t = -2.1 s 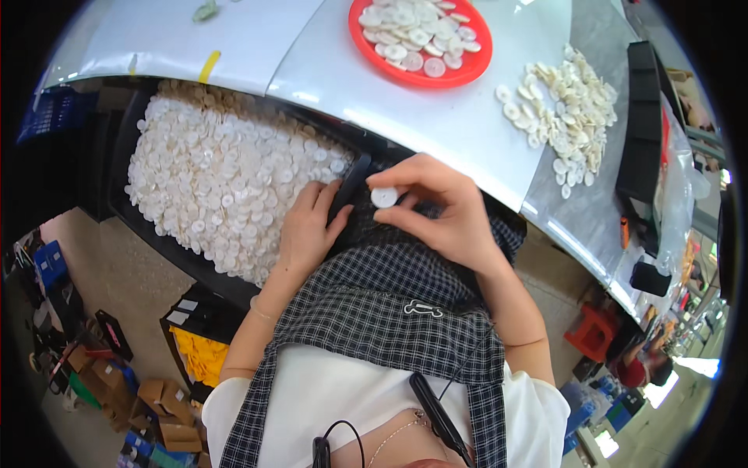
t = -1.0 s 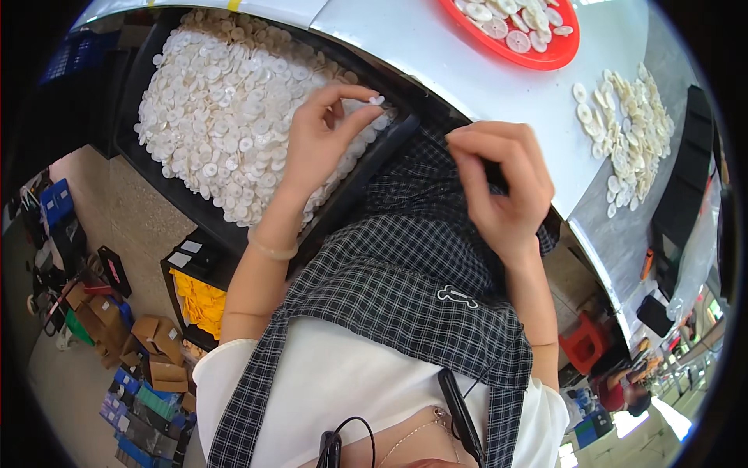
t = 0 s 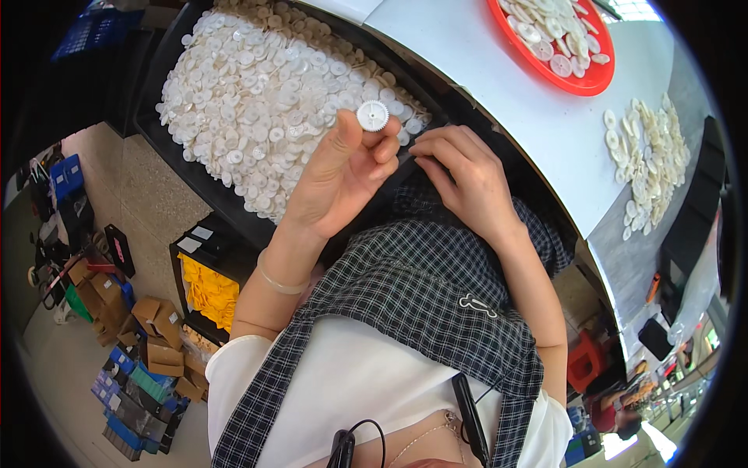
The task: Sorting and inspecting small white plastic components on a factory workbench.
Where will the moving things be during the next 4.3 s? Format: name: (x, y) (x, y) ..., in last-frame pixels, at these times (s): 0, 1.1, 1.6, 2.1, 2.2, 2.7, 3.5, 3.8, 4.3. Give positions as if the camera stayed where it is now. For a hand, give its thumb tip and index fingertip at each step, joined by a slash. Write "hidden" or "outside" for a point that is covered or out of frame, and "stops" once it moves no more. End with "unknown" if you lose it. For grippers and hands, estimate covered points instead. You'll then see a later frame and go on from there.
red plastic plate: (553, 37) (553, 37) (553, 37) (553, 37) (553, 37) (553, 37) (553, 37) (553, 37) outside
batch of white plastic gears: (553, 30) (553, 30) (553, 30) (553, 30) (553, 30) (553, 30) (553, 30) (553, 30) outside
white plastic gear: hidden hidden hidden (352, 82) (330, 65) (422, 162) hidden hidden hidden
left hand: (333, 110)/(385, 122) (405, 132)/(404, 124) (417, 121)/(412, 113) (366, 102)/(354, 74) (353, 99)/(334, 46) (437, 196)/(420, 144) (395, 133)/(383, 93) (406, 166)/(396, 145) (417, 125)/(407, 108)
right hand: (428, 162)/(426, 150) (451, 166)/(451, 155) (449, 160)/(449, 151) (460, 171)/(461, 166) (459, 175)/(461, 168) (465, 179)/(466, 173) (473, 189)/(474, 180) (589, 101)/(602, 82) (571, 26)/(566, 34)

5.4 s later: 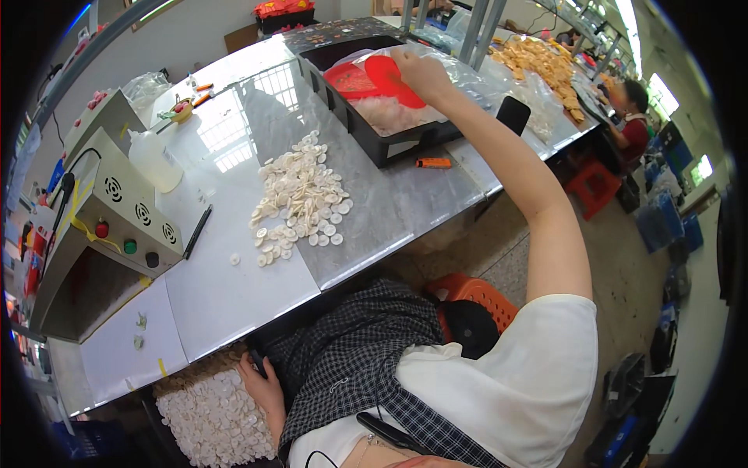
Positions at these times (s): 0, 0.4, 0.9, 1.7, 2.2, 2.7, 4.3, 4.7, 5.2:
red plastic plate: (394, 81) (369, 44) (205, 289) (218, 283) (224, 275) stops
white plastic gear: hidden hidden hidden hidden (316, 278) (312, 274) (206, 274) stops
white plastic gear: hidden hidden hidden hidden hidden hidden (325, 259) (336, 255) (349, 249)
left hand: (264, 359)/(248, 353) (263, 359)/(248, 351) (226, 342)/(207, 335) (232, 308)/(226, 301) (328, 287)/(311, 266) (327, 283)/(308, 266) (272, 270)/(257, 259) (285, 271)/(274, 261) (292, 272)/(278, 267)
right hand: (406, 63)/(404, 51) (392, 34)/(396, 21) (232, 264)/(229, 252) (313, 326)/(293, 315) (321, 269)/(320, 247) (344, 263)/(337, 248) (327, 272)/(322, 242) (335, 237)/(332, 224) (336, 236)/(337, 227)

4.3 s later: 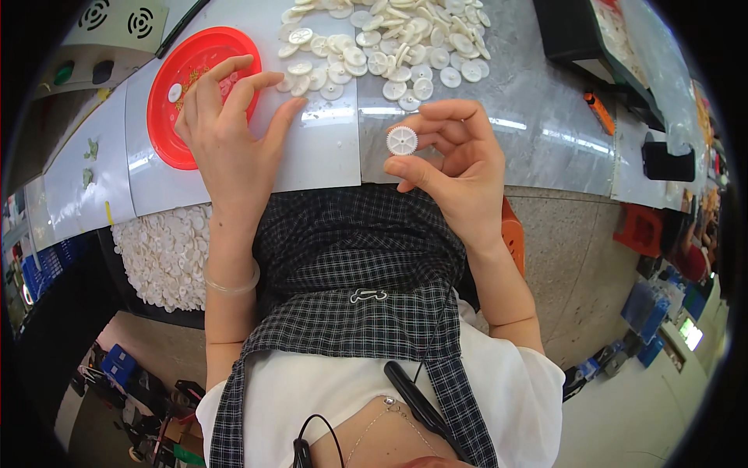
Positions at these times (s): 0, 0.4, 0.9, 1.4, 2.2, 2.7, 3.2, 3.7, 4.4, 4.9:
white plastic gear: (402, 140) (425, 143) (451, 148) (475, 153) (470, 157) hidden hidden hidden hidden hidden
white plastic gear: hidden (312, 98) (321, 108) (348, 148) (364, 149) (365, 149) (323, 135) hidden hidden (301, 151)
white plastic gear: hidden hidden (439, 96) (435, 118) (419, 136) (475, 116) (470, 130) (464, 145) (457, 145) hidden
white plastic gear: (409, 101) (409, 101) (409, 101) (409, 101) (409, 101) (409, 101) (407, 102) (453, 102) (460, 111) hidden
white plastic gear: hidden hidden hidden hidden hidden hidden hidden hidden (341, 94) (308, 103)
left hand: (295, 104)/(276, 78) (318, 114)/(305, 93) (330, 121)/(309, 106) (360, 164)/(337, 145) (373, 167)/(343, 95) (373, 168)/(335, 90) (356, 155)/(327, 96) (361, 91)/(335, 75) (322, 92)/(336, 91) (289, 103)/(325, 106)
right hand: (394, 164)/(413, 107) (435, 107)/(446, 85) (438, 105)/(447, 92) (421, 141)/(424, 99) (406, 159)/(409, 116) (448, 128)/(457, 95) (414, 106)/(424, 93) (459, 107)/(431, 98) (467, 111)/(429, 104) (472, 96)/(451, 117)

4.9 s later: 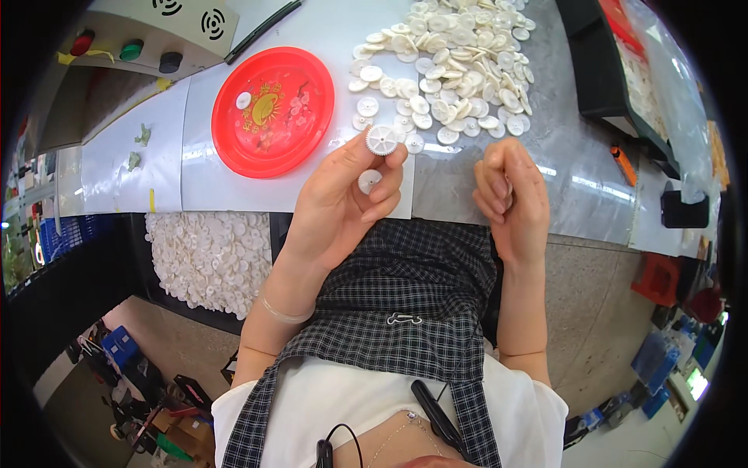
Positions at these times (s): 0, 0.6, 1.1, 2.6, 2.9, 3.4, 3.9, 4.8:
white plastic gear: (369, 181) (352, 149) hidden hidden hidden hidden hidden hidden
white plastic gear: hidden (456, 111) (478, 123) hidden hidden hidden hidden hidden
white plastic gear: hidden hidden hidden (426, 188) (424, 188) (402, 169) hidden hidden
white plastic gear: hidden hidden hidden (414, 146) (414, 146) (414, 146) (412, 144) (291, 176)
white plastic gear: hidden hidden hidden (448, 137) (448, 137) (446, 139) (450, 139) (346, 136)
left hand: (365, 137)/(395, 145) (396, 132)/(392, 124) (425, 136)/(406, 118) (434, 203)/(412, 141) (434, 204)/(405, 138) (406, 174)/(399, 138) (420, 156)/(410, 140) (281, 168)/(299, 181)
right hand: (516, 151)/(497, 167) (457, 117)/(463, 109) (485, 129)/(487, 136) (500, 157)/(499, 168) (478, 157)/(483, 153) (456, 148)/(460, 135) (443, 152)/(448, 131) (354, 152)/(354, 138)

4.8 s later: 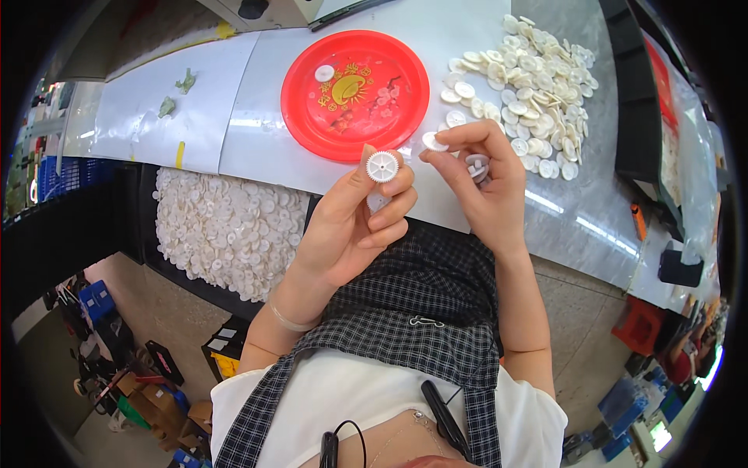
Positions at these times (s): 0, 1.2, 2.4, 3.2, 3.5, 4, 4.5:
white plastic gear: (382, 166) (336, 179) hidden hidden hidden hidden hidden
white plastic gear: (435, 142) (378, 155) hidden hidden hidden hidden hidden
white plastic gear: hidden hidden (463, 120) (467, 138) (473, 138) (474, 198) (478, 209)
left hand: (370, 155)/(388, 174) (376, 171)/(373, 140) (330, 80)/(371, 99) (456, 154)/(452, 126) (462, 155)/(456, 130) (461, 206)/(468, 186) (467, 227)/(467, 196)
right hand: (436, 159)/(442, 146) (405, 178)/(424, 158) (478, 57)/(476, 30) (513, 185)/(519, 185) (520, 199)/(525, 184) (498, 207)/(504, 177) (494, 205)/(505, 178)

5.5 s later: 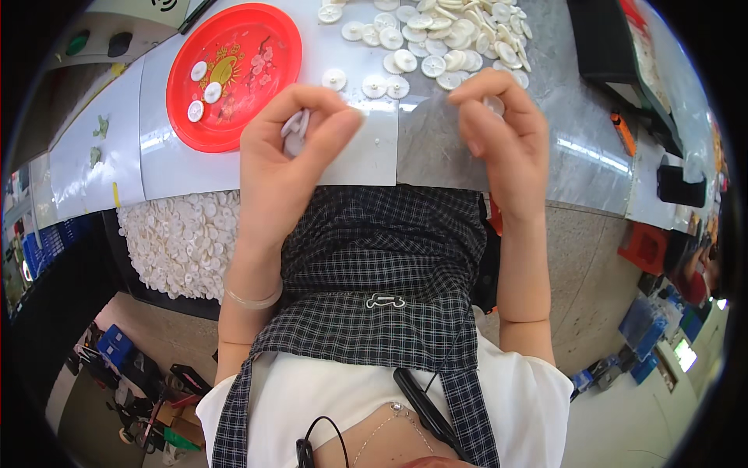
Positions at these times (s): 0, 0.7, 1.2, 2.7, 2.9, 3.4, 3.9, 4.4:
white plastic gear: (374, 87) (349, 104) (334, 111) hidden hidden hidden hidden hidden
white plastic gear: (396, 87) (390, 98) (427, 107) (445, 112) (397, 83) (238, 75) (238, 75) hidden
white plastic gear: (334, 80) (334, 80) (334, 80) (338, 96) (351, 123) (282, 145) (275, 148) hidden
left hand: (352, 121)/(346, 112) (333, 103)/(362, 107) (313, 110)/(355, 115) (331, 110)/(329, 97) (336, 133)/(331, 122) (271, 145)/(280, 167) (262, 140)/(285, 146) (350, 41)/(342, 34)
right hand: (476, 97)/(457, 90) (401, 105)/(409, 96) (441, 98)/(427, 109) (456, 104)/(434, 123) (412, 72)/(391, 96) (339, 22)/(349, 15) (381, 86)/(389, 78) (460, 98)/(441, 117)

